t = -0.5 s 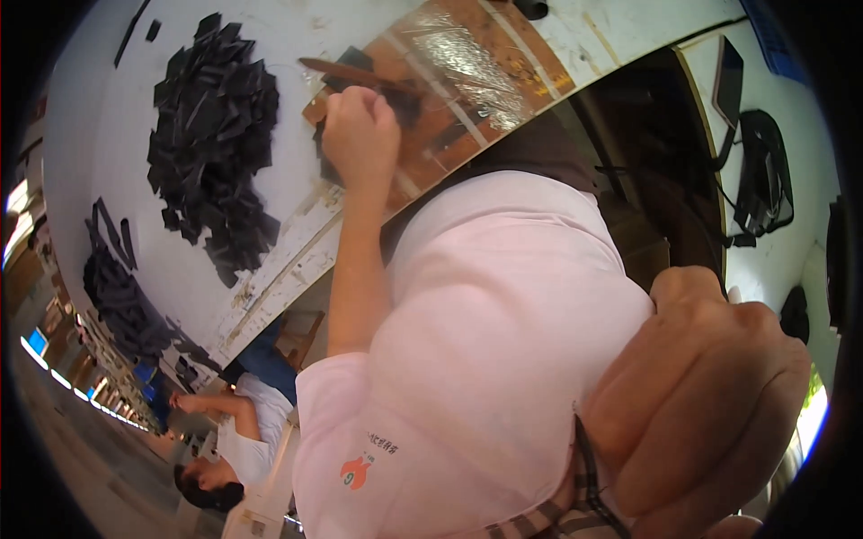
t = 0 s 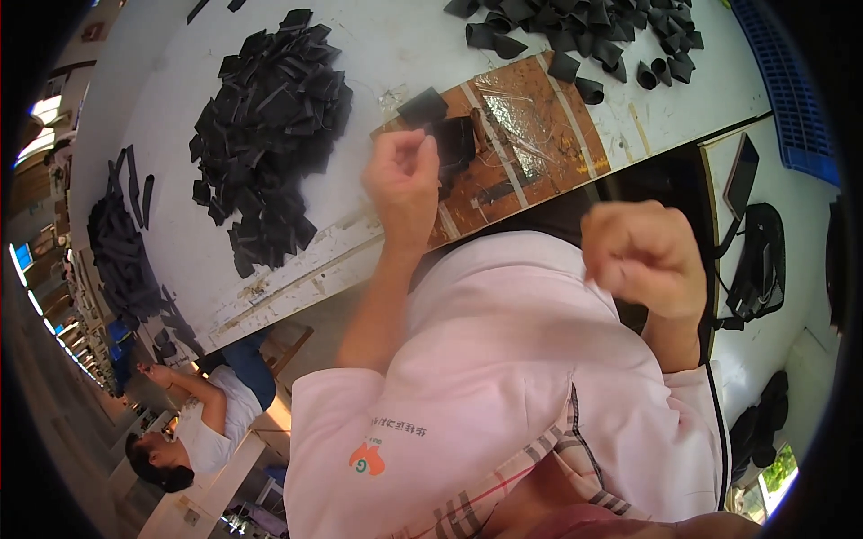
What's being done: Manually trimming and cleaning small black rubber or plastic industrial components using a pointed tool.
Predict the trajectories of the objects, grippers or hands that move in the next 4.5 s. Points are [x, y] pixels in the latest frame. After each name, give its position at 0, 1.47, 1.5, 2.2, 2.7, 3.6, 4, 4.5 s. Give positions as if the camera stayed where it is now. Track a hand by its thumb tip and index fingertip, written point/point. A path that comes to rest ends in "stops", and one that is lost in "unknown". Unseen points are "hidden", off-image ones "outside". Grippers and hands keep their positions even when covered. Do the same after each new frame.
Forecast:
small black rubber sleeve: hidden [522, 153] [519, 147] [505, 176] [470, 126] [451, 113] [463, 125] [457, 117]
left hand: [429, 138]/[426, 144] [526, 182]/[523, 178] [521, 178]/[518, 174] [490, 177]/[483, 157] [436, 117]/[443, 92] [395, 114]/[410, 100] [414, 132]/[421, 121] [461, 124]/[460, 110]
right hand: [607, 283]/[605, 282] [525, 186]/[539, 169] [525, 182]/[537, 166] [537, 170]/[533, 185] [487, 79]/[501, 124] [476, 150]/[493, 107] [498, 133]/[499, 117] [490, 131]/[502, 118]

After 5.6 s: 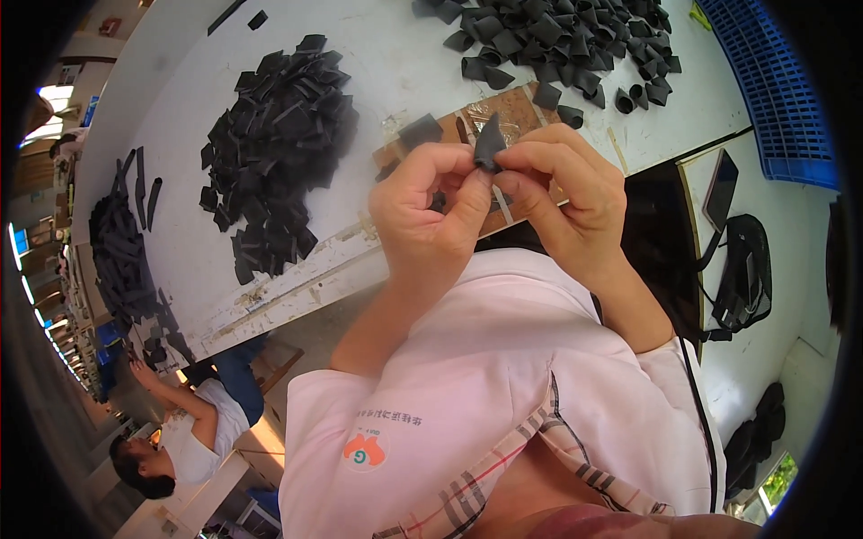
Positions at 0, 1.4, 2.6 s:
small black rubber sleeve: [488, 146] [480, 185] [475, 171]
left hand: [482, 167]/[477, 162] [443, 192]/[442, 178] [460, 170]/[451, 153]
right hand: [504, 180]/[516, 161] [482, 171]/[472, 179] [501, 159]/[494, 173]

